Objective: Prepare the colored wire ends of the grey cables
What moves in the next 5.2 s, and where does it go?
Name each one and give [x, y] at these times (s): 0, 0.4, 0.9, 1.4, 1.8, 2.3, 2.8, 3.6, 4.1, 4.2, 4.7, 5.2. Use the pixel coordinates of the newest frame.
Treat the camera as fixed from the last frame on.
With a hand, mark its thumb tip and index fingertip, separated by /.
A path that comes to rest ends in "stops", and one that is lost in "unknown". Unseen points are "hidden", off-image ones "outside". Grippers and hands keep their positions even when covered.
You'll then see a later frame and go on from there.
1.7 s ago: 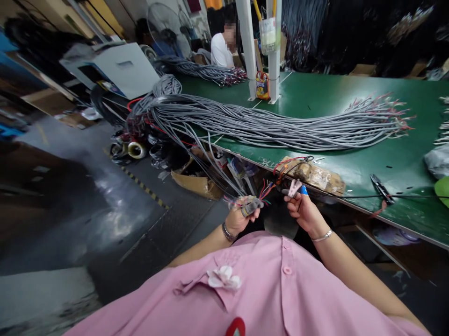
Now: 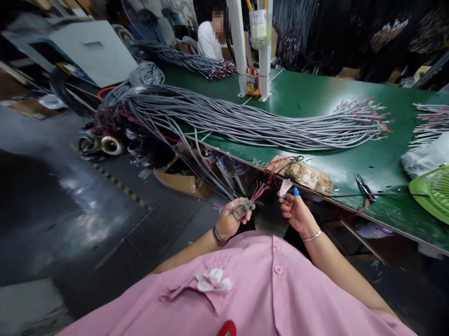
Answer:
bunch of grey cables with colored wire ends: [246, 204] [232, 201] [233, 203] [252, 214] [255, 219] [252, 215] [266, 202] [263, 213] [255, 217] stops
left hand: [248, 208]/[253, 209] [238, 200]/[242, 205] [241, 202]/[245, 206] [253, 218]/[256, 213] [256, 225]/[256, 219] [252, 217]/[256, 214] [268, 206]/[271, 201] [265, 218]/[269, 214] [255, 222]/[259, 217] [257, 225]/[260, 218] [255, 217]/[256, 221] [255, 218]/[256, 222]
right hand: [293, 190]/[286, 198] [279, 202]/[276, 204] [275, 207]/[275, 206] [278, 205]/[274, 207] [275, 206]/[272, 214] [277, 212]/[274, 220] [291, 183]/[284, 189] [296, 184]/[285, 193] [280, 209]/[279, 211] [276, 215]/[278, 215] [273, 219]/[276, 221] [275, 218]/[278, 220]

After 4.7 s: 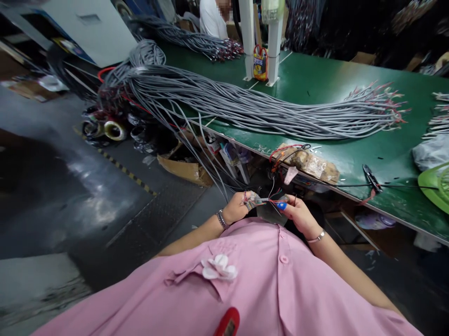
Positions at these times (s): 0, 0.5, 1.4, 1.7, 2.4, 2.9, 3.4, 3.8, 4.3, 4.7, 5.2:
bunch of grey cables with colored wire ends: [260, 201] [260, 202] [270, 190] [270, 191] [269, 211] [265, 197] [255, 196] [263, 195] [263, 196] [263, 200] [247, 192]
left hand: [260, 202]/[261, 206] [260, 203]/[260, 208] [274, 192]/[272, 196] [275, 192]/[273, 197] [271, 212]/[269, 215] [267, 201]/[271, 198] [263, 201]/[265, 183] [271, 210]/[272, 180] [271, 212]/[271, 182] [265, 202]/[267, 206] [245, 190]/[250, 196]
right hand: [278, 205]/[281, 207] [280, 204]/[283, 206] [297, 169]/[294, 179] [296, 170]/[288, 174] [304, 178]/[295, 187] [301, 186]/[295, 188] [291, 204]/[288, 201] [267, 205]/[267, 199] [269, 201]/[268, 198] [273, 201]/[275, 200] [269, 198]/[274, 203]

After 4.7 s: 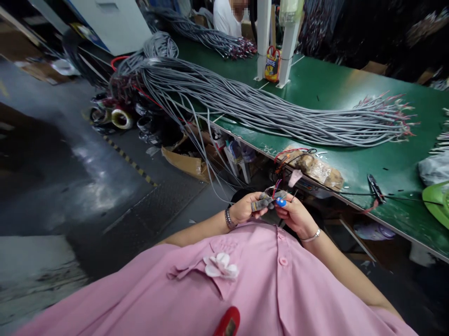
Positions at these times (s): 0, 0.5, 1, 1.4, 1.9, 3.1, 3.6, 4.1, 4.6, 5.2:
bunch of grey cables with colored wire ends: [267, 201] [251, 191] [255, 195] [264, 213] [270, 199] [281, 197] [269, 205] [277, 199] [281, 201] [270, 209]
left hand: [268, 202]/[269, 206] [250, 189]/[254, 195] [254, 197]/[260, 201] [263, 213]/[261, 219] [273, 200]/[274, 200] [284, 196]/[281, 199] [271, 205]/[272, 208] [280, 201]/[278, 201] [283, 203]/[281, 204] [274, 210]/[274, 210]
right hand: [277, 202]/[278, 201] [272, 199]/[277, 204] [264, 202]/[260, 191] [276, 214]/[274, 219] [302, 183]/[297, 192] [309, 174]/[294, 184] [308, 177]/[293, 185] [307, 174]/[295, 182] [303, 171]/[294, 177] [308, 184]/[293, 191]

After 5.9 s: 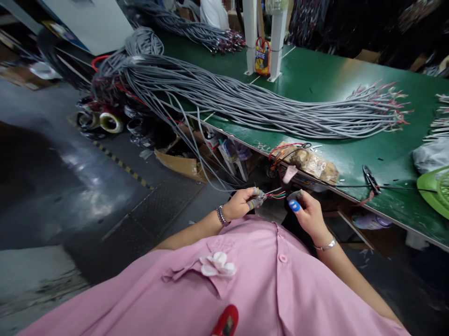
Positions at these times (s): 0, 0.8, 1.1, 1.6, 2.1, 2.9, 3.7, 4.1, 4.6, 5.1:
bunch of grey cables with colored wire ends: [261, 198] [248, 184] [251, 191] [254, 194] [255, 214] [268, 180] [275, 186] [270, 195] [262, 200] [267, 197]
left hand: [263, 201]/[265, 200] [253, 187]/[252, 190] [251, 194]/[252, 197] [255, 195]/[257, 198] [253, 217]/[258, 216] [270, 181]/[271, 182] [280, 187]/[279, 189] [273, 198]/[275, 200] [263, 205]/[266, 204] [268, 200]/[272, 198]
right hand: [288, 202]/[289, 202] [281, 208]/[279, 207] [268, 201]/[266, 190] [261, 198]/[262, 187] [292, 192]/[290, 199] [292, 171]/[286, 180] [298, 166]/[291, 178] [304, 172]/[292, 182] [299, 176]/[292, 184] [293, 171]/[288, 179]

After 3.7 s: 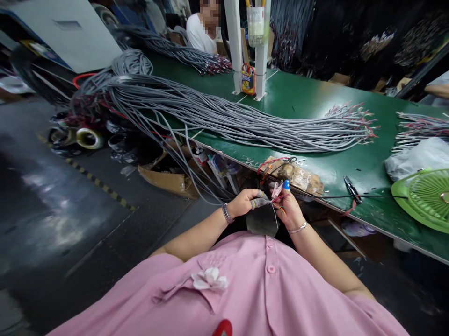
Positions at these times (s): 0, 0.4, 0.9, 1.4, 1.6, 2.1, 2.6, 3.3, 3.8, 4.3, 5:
bunch of grey cables with colored wire ends: [264, 202] [259, 211] [250, 218] [256, 213] [256, 212] [258, 211] [261, 213] [250, 216] [246, 171] hidden hidden
thin probe with black lead: hidden hidden hidden hidden hidden hidden hidden [304, 199] [326, 185] [348, 172] [349, 176]
left hand: [268, 203]/[268, 204] [262, 216]/[264, 216] [252, 223]/[255, 222] [257, 217]/[260, 215] [257, 216]/[260, 213] [260, 215]/[263, 213] [261, 217]/[265, 214] [255, 225]/[262, 216] [246, 176]/[250, 168] [272, 151]/[271, 137] [269, 154]/[269, 151]
right hand: [284, 181]/[279, 193] [290, 186]/[280, 196] [287, 190]/[280, 198] [280, 186]/[276, 193] [281, 186]/[277, 192] [280, 183]/[277, 191] [282, 180]/[276, 188] [294, 199]/[292, 198] unknown

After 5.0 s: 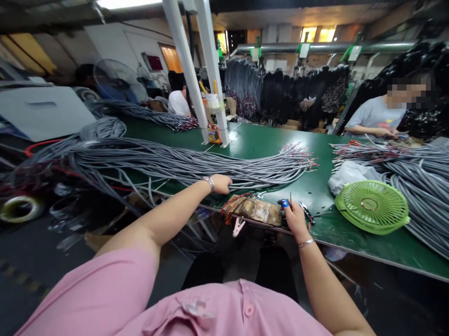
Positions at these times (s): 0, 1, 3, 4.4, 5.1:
bunch of grey cables with colored wire ends: [235, 184] hidden [224, 247] outside [171, 281]
right hand: [284, 203]/[280, 208] [287, 205]/[284, 211] [286, 211]/[287, 204] [291, 169]/[294, 177] [200, 278]/[202, 274]

